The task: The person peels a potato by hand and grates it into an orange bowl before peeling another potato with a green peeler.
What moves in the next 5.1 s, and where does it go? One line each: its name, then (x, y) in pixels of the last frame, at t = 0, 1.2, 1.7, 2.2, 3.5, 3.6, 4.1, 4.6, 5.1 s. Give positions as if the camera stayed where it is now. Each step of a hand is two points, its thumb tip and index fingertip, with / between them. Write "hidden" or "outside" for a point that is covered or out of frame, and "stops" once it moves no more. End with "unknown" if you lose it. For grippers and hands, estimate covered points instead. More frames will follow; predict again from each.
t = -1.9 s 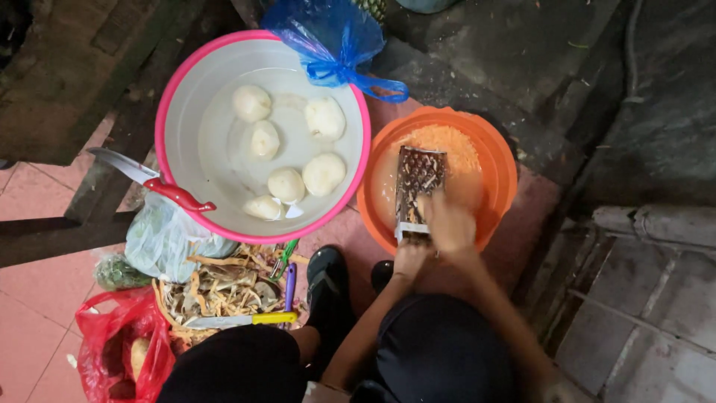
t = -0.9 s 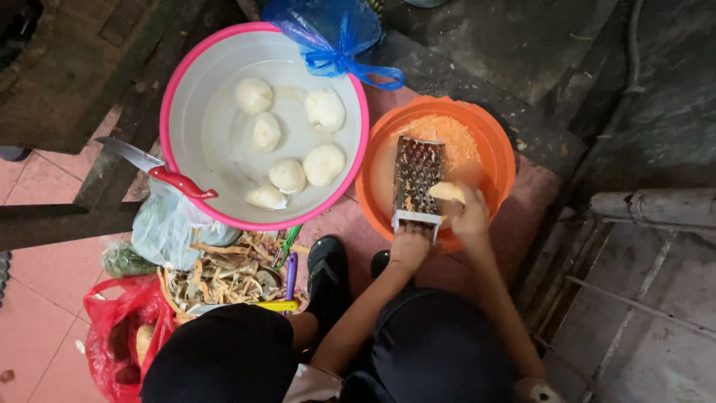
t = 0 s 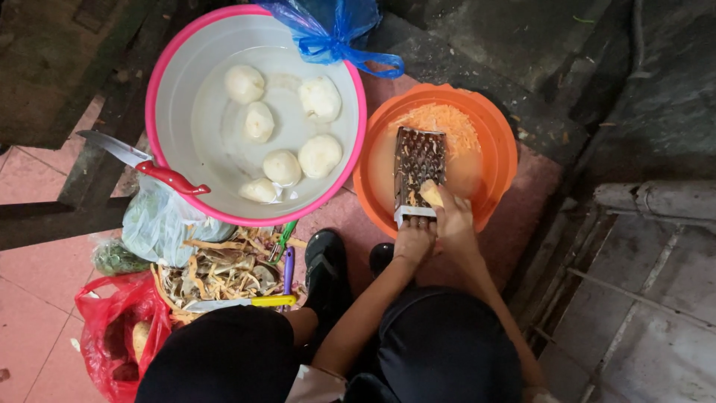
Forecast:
peeled pale orange potato piece: (432, 194) (432, 169) (425, 150) (419, 149) (421, 206) (415, 190) (426, 209) (428, 173) (422, 197)
left hand: (438, 244)/(428, 226) (432, 242)/(425, 241) (442, 242)/(426, 241) (435, 241)/(422, 236) (419, 239)/(417, 238) (418, 239)/(416, 240) (425, 245)/(418, 243) (428, 238)/(417, 239) (416, 238)/(413, 239)
right hand: (438, 207)/(438, 191) (446, 189)/(436, 162) (433, 169)/(428, 139) (428, 165)/(424, 140) (430, 210)/(422, 191) (424, 187)/(424, 178) (433, 213)/(429, 201) (438, 187)/(430, 169) (430, 206)/(423, 193)

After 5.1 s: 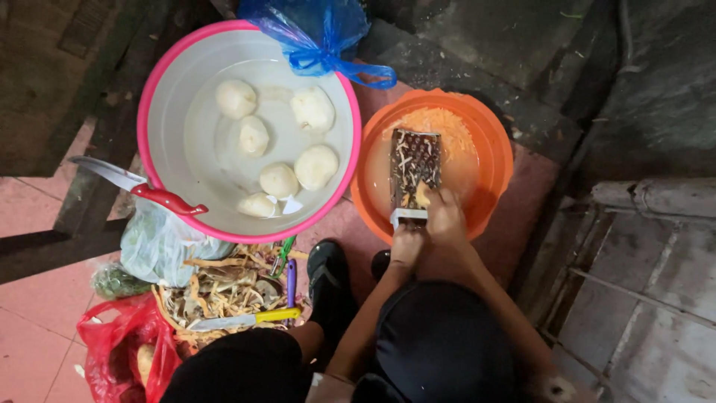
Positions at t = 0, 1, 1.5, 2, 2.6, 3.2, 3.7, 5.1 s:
peeled pale orange potato piece: (424, 195) (421, 204) (415, 194) (412, 197) (405, 187) (403, 171) (406, 180) (424, 171)
left hand: (420, 237)/(417, 237) (423, 236)/(418, 236) (423, 236)/(416, 237) (419, 235)/(415, 237) (427, 241)/(418, 239) (433, 243)/(421, 243) (429, 241)/(421, 244) (411, 238)/(397, 237)
right hand: (433, 203)/(425, 191) (428, 201)/(417, 186) (425, 201)/(415, 188) (418, 191)/(412, 184) (417, 185)/(410, 176) (414, 179)/(403, 163) (419, 191)/(408, 172) (430, 179)/(427, 166)

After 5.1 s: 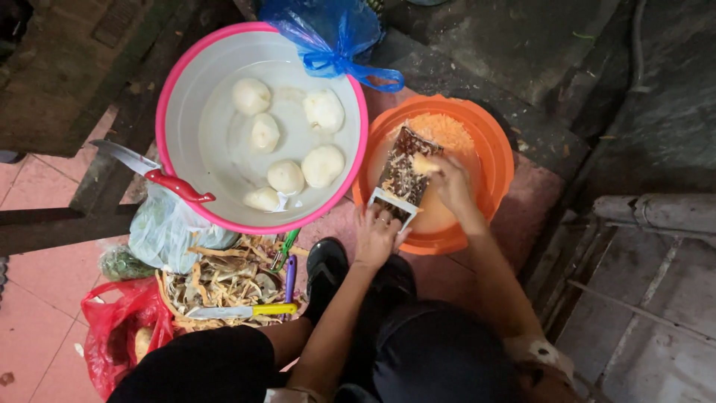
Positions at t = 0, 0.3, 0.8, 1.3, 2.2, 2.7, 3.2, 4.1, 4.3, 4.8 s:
metal box grater: (404, 174) (401, 178) (408, 179) (411, 180) (419, 176) (419, 188) (417, 174) (417, 175) (418, 177) (418, 182)
peeled pale orange potato piece: (424, 165) (426, 170) (443, 173) (439, 193) (429, 160) (428, 178) (427, 196) (429, 191) (423, 181) (446, 172)
left hand: (409, 230)/(396, 228) (399, 223)/(386, 223) (411, 237)/(398, 235) (420, 240)/(407, 236) (435, 241)/(425, 237) (434, 240)/(427, 242) (429, 236)/(425, 235) (430, 237)/(424, 236) stops
right hand: (430, 173)/(427, 159) (431, 183)/(427, 169) (460, 175)/(453, 167) (439, 201)/(439, 186) (440, 171)/(430, 161) (438, 156)/(435, 149) (434, 206)/(428, 197) (442, 196)/(437, 186) (433, 188)/(429, 173) (457, 177)/(451, 166)

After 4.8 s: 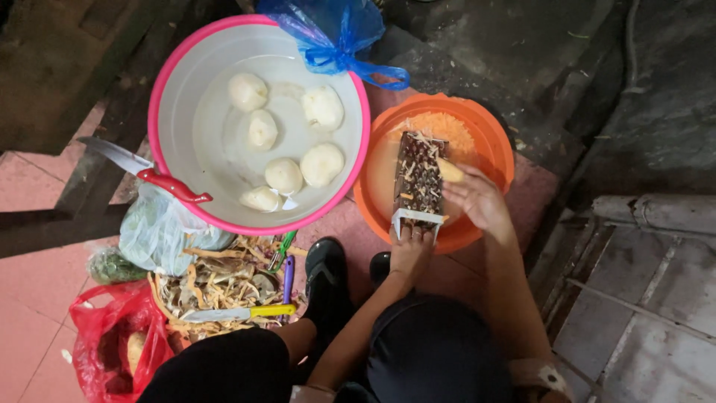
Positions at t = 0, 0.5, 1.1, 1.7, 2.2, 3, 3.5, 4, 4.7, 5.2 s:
metal box grater: (420, 179) (412, 180) (384, 191) (393, 190) (407, 178) (400, 176) (398, 173) (395, 175) stops
peeled pale orange potato piece: (449, 170) (419, 126) (410, 151) (450, 180) (406, 199) (405, 187) (413, 184) (441, 185) (408, 183) (406, 187)
left hand: (432, 239)/(424, 235) (424, 241)/(415, 237) (376, 246)/(368, 241) (355, 217)/(344, 189) (363, 191)/(346, 179) (353, 191)/(344, 196) (355, 184)/(346, 190) (352, 181)/(344, 185) (348, 178)/(341, 182) (347, 183)/(336, 183)
right hand: (460, 176)/(454, 164) (469, 156)/(465, 150) (416, 150)/(407, 147) (448, 183)/(457, 166) (415, 202)/(409, 191) (421, 195)/(412, 188) (425, 183)/(418, 176) (435, 195)/(426, 185) (418, 187)/(409, 179) (410, 192)/(403, 177)

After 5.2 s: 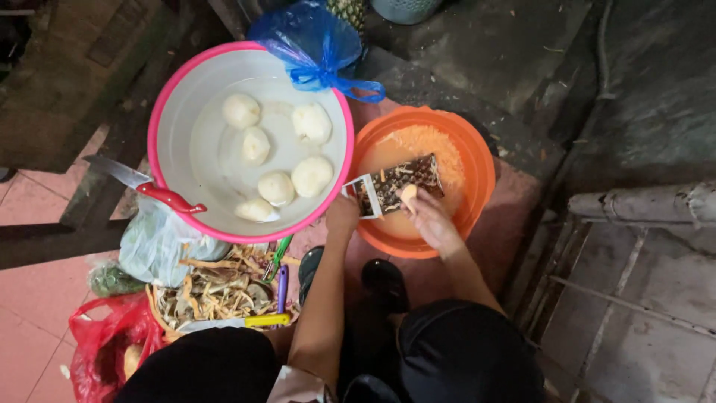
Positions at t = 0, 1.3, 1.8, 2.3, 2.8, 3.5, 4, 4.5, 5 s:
metal box grater: (394, 186) (397, 186) (392, 187) (393, 187) (393, 183) (393, 186) (393, 183) (396, 185) (409, 223)
peeled pale orange potato piece: (408, 195) (404, 197) (422, 195) (415, 196) (405, 196) (387, 202) (423, 194) hidden hidden
left hand: (352, 193)/(341, 194) (353, 194)/(343, 195) (351, 193)/(341, 196) (349, 195)/(340, 200) (349, 193)/(341, 198) (348, 193)/(335, 191) (348, 191)/(335, 189) (351, 191)/(340, 192) (387, 248)/(371, 231)
right hand: (412, 198)/(404, 184) (415, 200)/(408, 193) (418, 200)/(410, 196) (413, 204)/(404, 197) (411, 208)/(402, 202) (408, 199)/(401, 196) (406, 196)/(397, 189) (410, 202)/(406, 198) (451, 225)/(449, 208)

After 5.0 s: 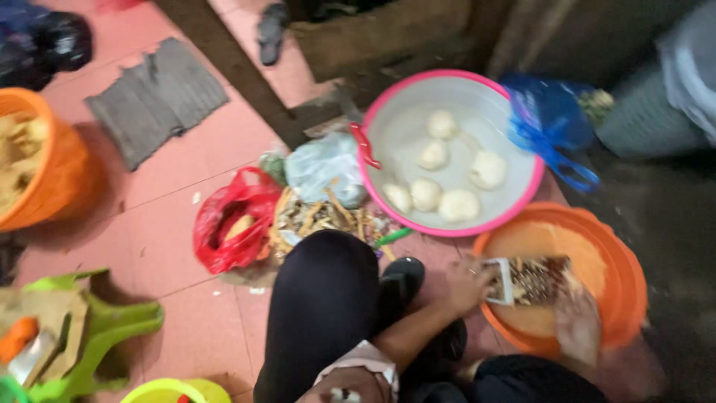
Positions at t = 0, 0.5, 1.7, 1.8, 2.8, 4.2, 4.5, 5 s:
metal box grater: (528, 281) (525, 299) (524, 273) (526, 268) (536, 266) (519, 283) (528, 281) (528, 283)
peeled pale orange potato piece: hidden hidden (538, 276) (529, 282) (525, 283) hidden (515, 295) (514, 294)
left hand: (492, 287)/(489, 264) (500, 329)/(507, 317) (488, 321)/(496, 316) (497, 326)/(499, 315) (498, 335)/(495, 325) (495, 339)/(496, 332) (487, 344)/(488, 331) (489, 341)/(487, 331)
right hand: (566, 312)/(572, 298) (541, 302)/(548, 293) (548, 283)/(547, 270) (535, 291)/(535, 275) (531, 292)/(532, 282) (550, 259)/(551, 251) (520, 301)/(518, 290) (525, 292)/(524, 287)

